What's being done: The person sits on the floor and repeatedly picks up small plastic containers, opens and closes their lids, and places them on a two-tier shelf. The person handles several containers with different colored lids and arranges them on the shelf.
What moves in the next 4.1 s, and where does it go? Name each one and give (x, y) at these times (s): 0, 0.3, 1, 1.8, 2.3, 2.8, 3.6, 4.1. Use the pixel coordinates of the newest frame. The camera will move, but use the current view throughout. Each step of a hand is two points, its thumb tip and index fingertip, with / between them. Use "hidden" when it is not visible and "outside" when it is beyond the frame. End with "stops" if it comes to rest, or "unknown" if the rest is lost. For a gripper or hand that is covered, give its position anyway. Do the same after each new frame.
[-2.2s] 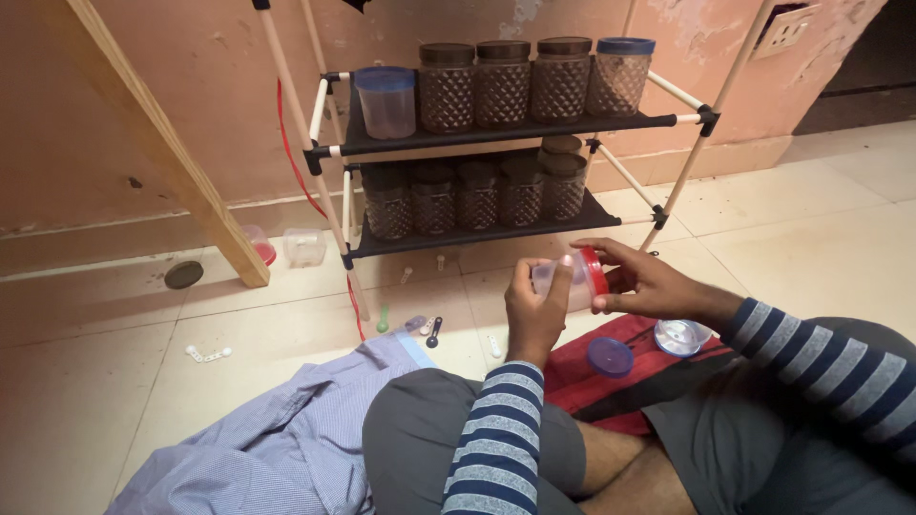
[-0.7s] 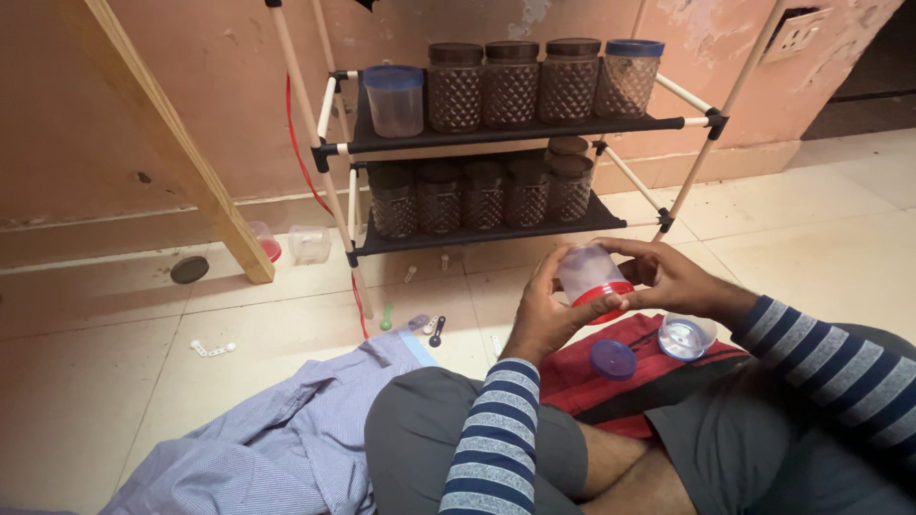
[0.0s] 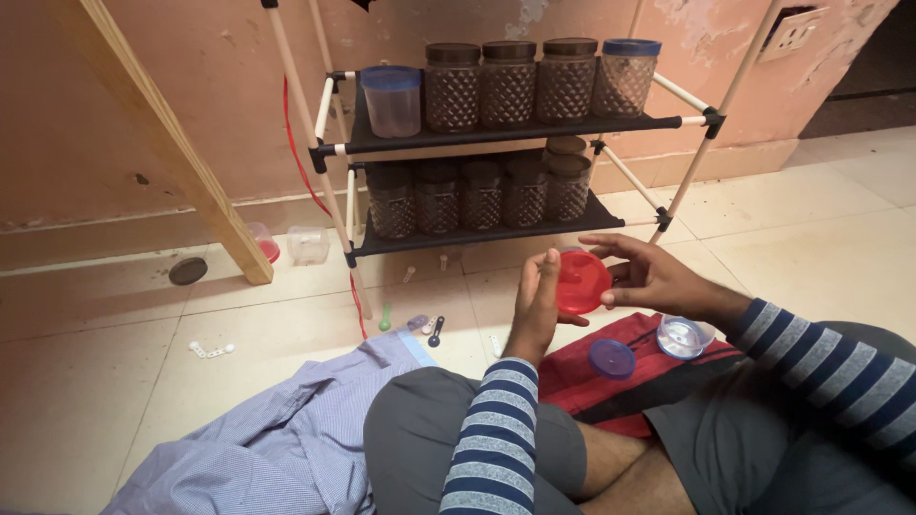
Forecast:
clear container with red lid: (577, 280) (581, 264) (576, 279) (622, 216) (579, 272) (550, 270) (623, 205) (637, 187)
left hand: (551, 253)/(562, 257) (565, 257)/(563, 258) (560, 258)/(563, 277) (572, 260)/(540, 259) (600, 285)/(572, 265) (567, 291)/(536, 233) (581, 278)/(533, 222) (578, 279)/(534, 227)
right hand: (604, 298)/(583, 238) (613, 255)/(587, 240) (604, 263)/(596, 291) (638, 227)/(658, 192) (614, 273)/(592, 254) (612, 273)/(589, 248) (638, 211)/(641, 197) (650, 193)/(660, 185)

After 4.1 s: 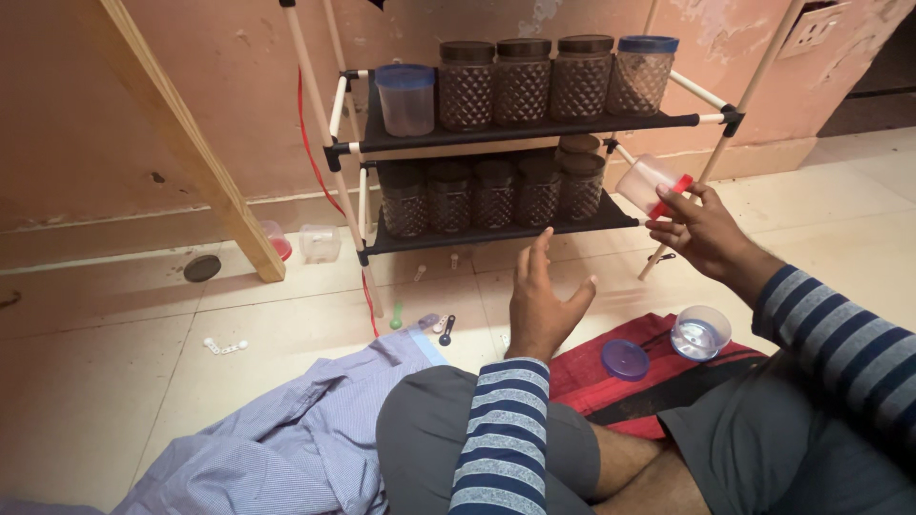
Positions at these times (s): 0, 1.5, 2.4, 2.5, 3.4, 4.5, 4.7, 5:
clear container with red lid: (653, 187) (636, 184) (637, 154) (650, 152) (636, 146) (547, 259) (538, 258) (555, 265)
left hand: (593, 281)/(548, 228) (593, 284)/(552, 236) (597, 284)/(558, 237) (598, 283)/(559, 237) (599, 286)/(559, 240) (566, 268)/(526, 240) (557, 267)/(519, 246) (573, 281)/(529, 240)
right hand: (667, 194)/(677, 186) (647, 189)/(673, 162) (661, 144)/(669, 136) (677, 138)/(670, 136) (658, 148)/(651, 147) (578, 253)/(564, 235) (581, 254)/(567, 238) (583, 258)/(568, 243)

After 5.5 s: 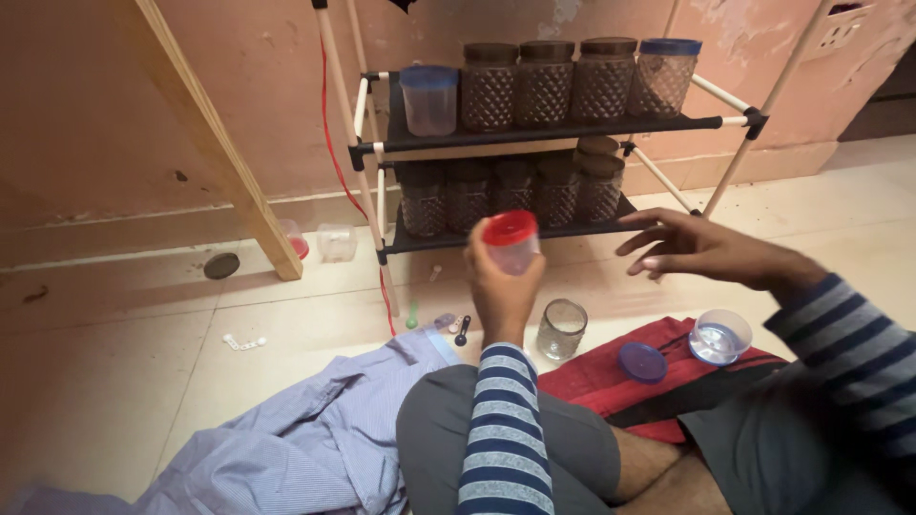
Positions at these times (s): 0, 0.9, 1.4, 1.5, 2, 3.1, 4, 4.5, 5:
clear container with red lid: (511, 243) (617, 285) (619, 288) (619, 287) (629, 287) (612, 273) (776, 107) (757, 10) (733, 1)
left hand: (537, 255)/(483, 216) (635, 309)/(595, 248) (634, 313)/(597, 251) (634, 312)/(598, 250) (637, 316)/(606, 250) (630, 298)/(596, 243) (629, 275)/(572, 241) (622, 269)/(580, 241) (614, 262)/(584, 244)
right hand: (647, 266)/(620, 227) (642, 300)/(632, 255) (632, 304)/(628, 260) (630, 305)/(630, 259) (634, 303)/(633, 260) (655, 288)/(644, 231) (758, 130)/(820, 80) (739, 33)/outside (718, 9)/outside

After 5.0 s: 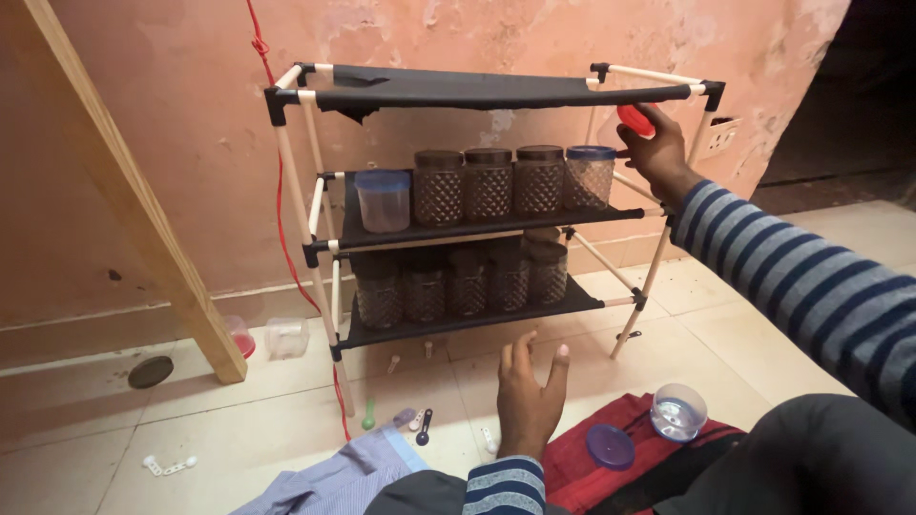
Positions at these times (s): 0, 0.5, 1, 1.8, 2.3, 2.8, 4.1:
clear container with red lid: (633, 124) (579, 133) hidden hidden hidden hidden hidden
purplish-blue round lid: (610, 446) (610, 446) (610, 446) (610, 446) (610, 446) (610, 446) (582, 444)
left hand: (564, 350)/(535, 333) (562, 362)/(541, 341) (562, 364)/(544, 350) (562, 365)/(546, 354) (558, 398)/(514, 363) (552, 415)/(519, 380) (557, 395)/(521, 360)
right hand: (622, 130)/(631, 104) (590, 130)/(576, 137) (581, 132)/(574, 148) (604, 118)/(598, 119) (621, 298)/(619, 266) (639, 432)/(612, 401) (604, 446)/(573, 413)

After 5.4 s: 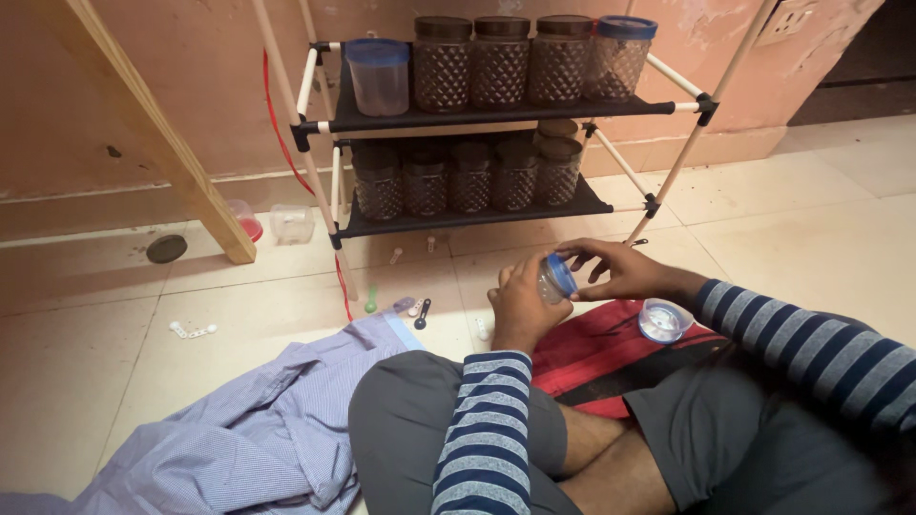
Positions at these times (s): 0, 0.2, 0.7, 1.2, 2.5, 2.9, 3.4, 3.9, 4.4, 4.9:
small clear glass jar: (550, 283) (550, 284) (550, 286) (551, 283) (554, 286) (554, 285) (558, 285) (564, 288) (561, 296) (546, 305)
purplish-blue round lid: (561, 275) (561, 277) (560, 279) (561, 276) (564, 279) (564, 278) (568, 275) (574, 278) (571, 285) (540, 274)
left hand: (571, 303)/(545, 252) (569, 308)/(545, 253) (570, 311)/(549, 253) (571, 307)/(551, 250) (569, 310)/(555, 252) (569, 307)/(553, 248) (573, 307)/(555, 246) (575, 310)/(559, 246) (574, 308)/(559, 250) (566, 270)/(534, 255)
right hand: (578, 300)/(558, 250) (579, 302)/(556, 252) (575, 302)/(554, 256) (578, 298)/(558, 247) (577, 273)/(561, 250) (584, 257)/(566, 250) (578, 258)/(565, 256) (571, 289)/(561, 257) (570, 285)/(563, 266) (576, 291)/(557, 258)

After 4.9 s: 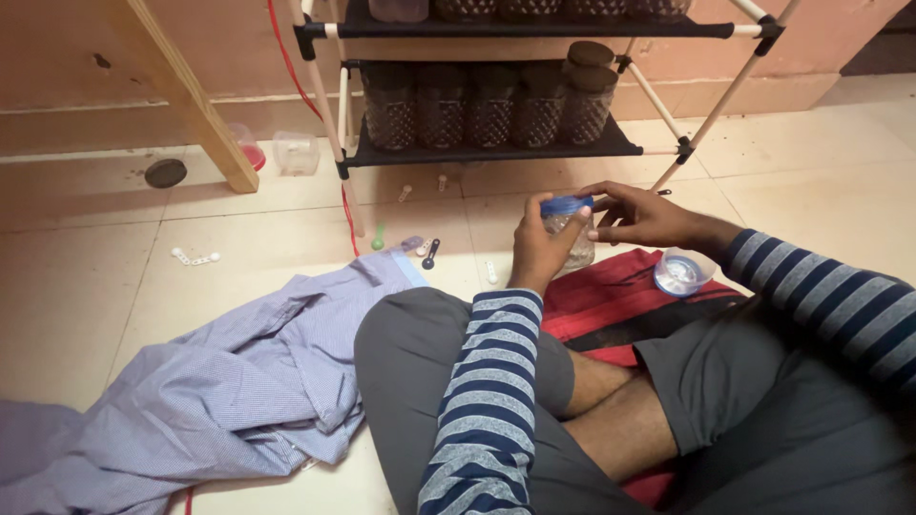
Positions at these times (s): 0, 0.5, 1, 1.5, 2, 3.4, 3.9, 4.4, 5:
small clear glass jar: (571, 240) (599, 225) (613, 217) (614, 233) (614, 233) (614, 233) (614, 233) hidden hidden
purplish-blue round lid: (567, 206) (603, 196) (625, 199) (626, 215) (626, 215) (626, 215) (626, 215) hidden hidden
clear plastic container: (683, 270) (683, 270) (683, 270) (687, 273) (636, 275) (602, 207) (600, 218) (577, 248) (583, 227)
blue plastic lid: (677, 278) (677, 278) (677, 278) (679, 282) (614, 288) (573, 227) (551, 207) (563, 220) (570, 197)
left hand: (586, 213)/(552, 196) (597, 249)/(550, 195) (594, 254)/(556, 202) (590, 256)/(552, 209) (597, 279)/(561, 226) (606, 233)/(562, 201) (578, 207)/(539, 185) (591, 221)/(552, 195) (606, 233)/(560, 182)
right hand: (595, 236)/(577, 199) (611, 231)/(614, 193) (624, 229)/(640, 195) (670, 268)/(669, 227) (642, 273)/(626, 253) (625, 184)/(606, 180) (610, 205)/(597, 167) (581, 245)/(569, 198) (598, 184)/(581, 195)

